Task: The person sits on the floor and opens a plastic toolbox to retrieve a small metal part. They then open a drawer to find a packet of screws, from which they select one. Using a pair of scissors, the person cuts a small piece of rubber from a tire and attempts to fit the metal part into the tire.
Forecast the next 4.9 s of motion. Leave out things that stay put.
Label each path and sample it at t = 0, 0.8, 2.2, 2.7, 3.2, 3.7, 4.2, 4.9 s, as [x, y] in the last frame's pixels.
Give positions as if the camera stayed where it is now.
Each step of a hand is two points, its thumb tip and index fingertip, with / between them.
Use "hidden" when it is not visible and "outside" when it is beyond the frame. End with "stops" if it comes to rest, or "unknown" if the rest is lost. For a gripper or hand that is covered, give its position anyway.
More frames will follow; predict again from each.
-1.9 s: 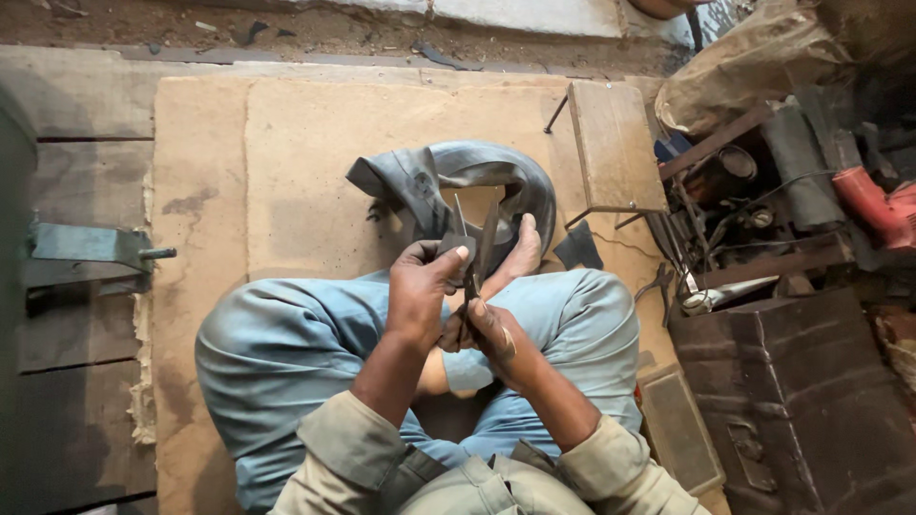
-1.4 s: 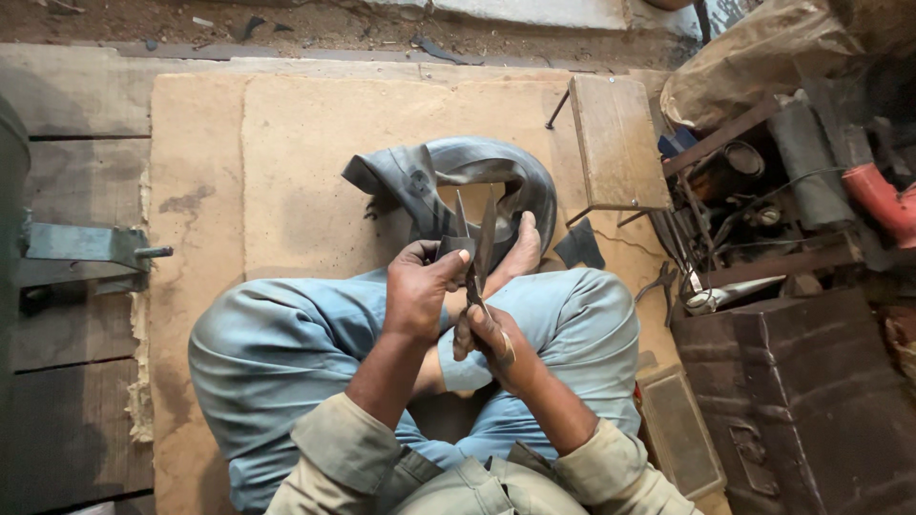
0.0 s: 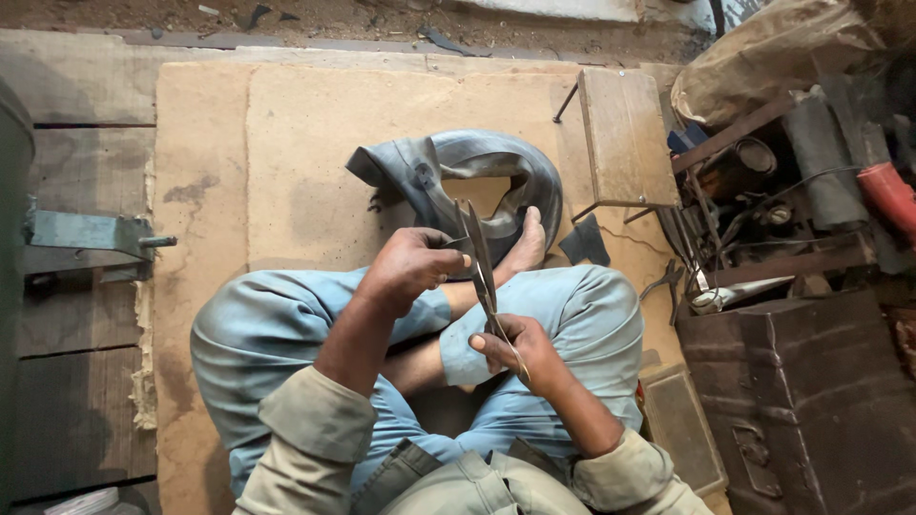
large brass-handled scissors: [485, 290] [487, 290] [494, 294] [498, 292] [503, 284] [506, 280] [528, 259] [550, 217]
small black rubber patch: [461, 246] [467, 253] [468, 251] [472, 251] [478, 251] [481, 253] [494, 222] [505, 257]
left hand: [464, 261]/[464, 264] [471, 263]/[467, 268] [469, 253]/[464, 261] [471, 253]/[470, 257] [472, 250]/[473, 254] [474, 253]/[471, 258] [490, 221]/[478, 224] [500, 259]/[495, 251]
right hand: [476, 338]/[484, 352] [487, 333]/[485, 347] [484, 339]/[496, 354] [486, 339]/[497, 352] [492, 334]/[505, 347] [495, 331]/[507, 341] [513, 299]/[528, 309] [518, 268]/[511, 263]

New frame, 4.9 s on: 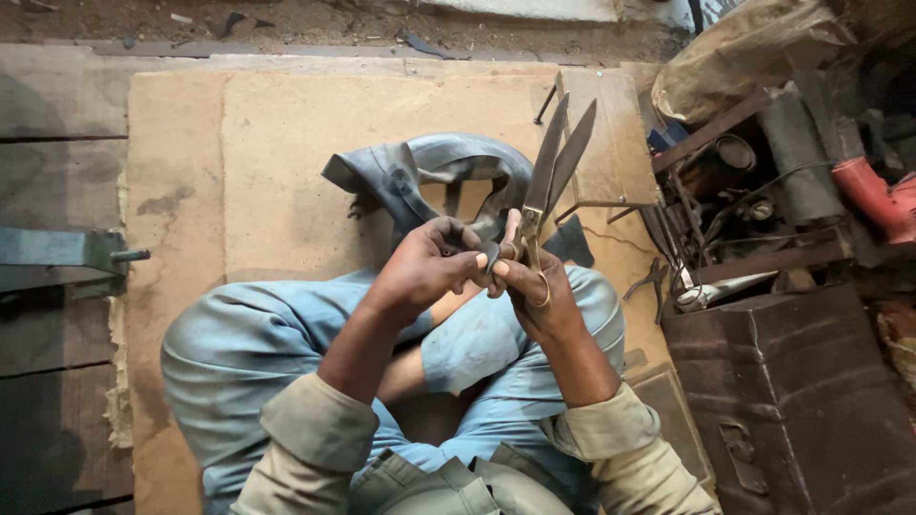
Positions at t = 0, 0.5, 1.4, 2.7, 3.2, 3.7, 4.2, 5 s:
large brass-handled scissors: [532, 215] [521, 222] [483, 241] [492, 265] [484, 276] [486, 277] [491, 276] [511, 225]
small black rubber patch: [490, 256] [490, 267] [469, 268] [447, 250] [452, 262] [448, 263] [446, 257] [454, 238]
left hand: [484, 258]/[479, 250] [482, 269]/[488, 263] [466, 271]/[469, 268] [435, 244]/[446, 252] [446, 254]/[460, 260] [456, 262]/[463, 269] [451, 262]/[462, 261] [434, 236]/[449, 233]
right hand: [502, 266]/[496, 262] [503, 268]/[496, 267] [488, 265]/[476, 274] [479, 306]/[495, 308] [469, 328]/[504, 299] [474, 335]/[513, 299] [478, 331]/[518, 302] [486, 272]/[486, 266]

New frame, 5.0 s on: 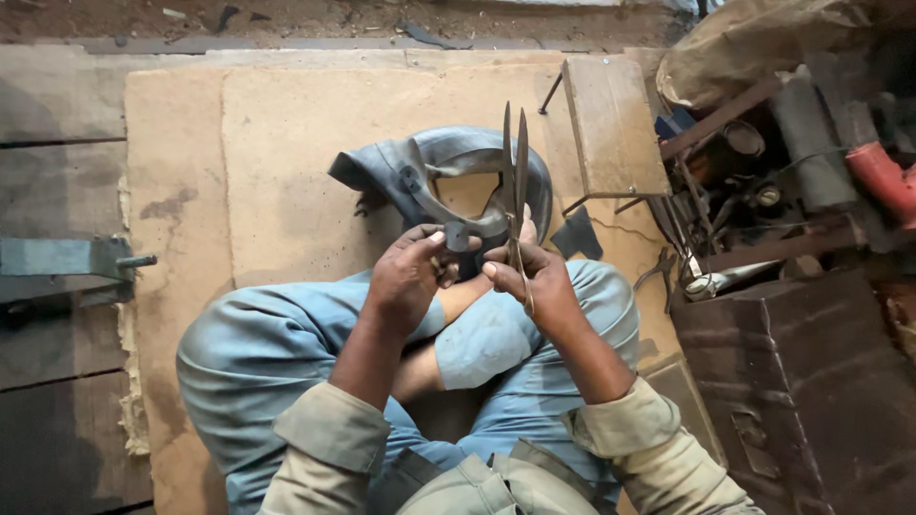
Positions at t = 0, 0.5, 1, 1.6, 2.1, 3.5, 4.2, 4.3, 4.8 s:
large brass-handled scissors: [515, 222] [556, 197] [616, 173] [607, 160] stops
small black rubber patch: [457, 236] [439, 235] [430, 232] [429, 238] [414, 231] [423, 234] [402, 226] [404, 227] [415, 224]
left hand: [436, 235]/[451, 230] [420, 236]/[436, 230] [414, 235]/[428, 228] [413, 236]/[432, 227] [397, 225]/[407, 225] [414, 232]/[416, 229] [394, 231]/[396, 227] [394, 232]/[396, 228] [399, 222]/[405, 219]
right hand: [490, 270]/[490, 263] [547, 223]/[553, 227] [622, 191]/[639, 191] [419, 267]/[424, 254] [446, 245]/[447, 239] [433, 235]/[438, 233] [404, 235]/[416, 236] [405, 233]/[417, 235] [423, 228]/[423, 224]

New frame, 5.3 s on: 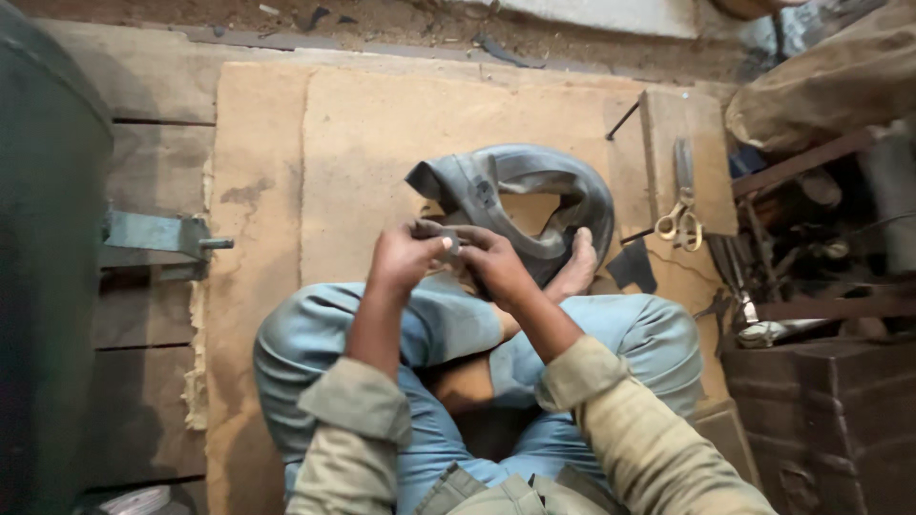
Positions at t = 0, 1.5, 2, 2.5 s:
left hand: [446, 239]/[441, 231] [421, 245]/[414, 243] [417, 245]/[410, 242] [410, 249]/[402, 249]
right hand: [460, 249]/[447, 237] [428, 240]/[426, 238] [427, 250]/[426, 251] [420, 252]/[426, 250]

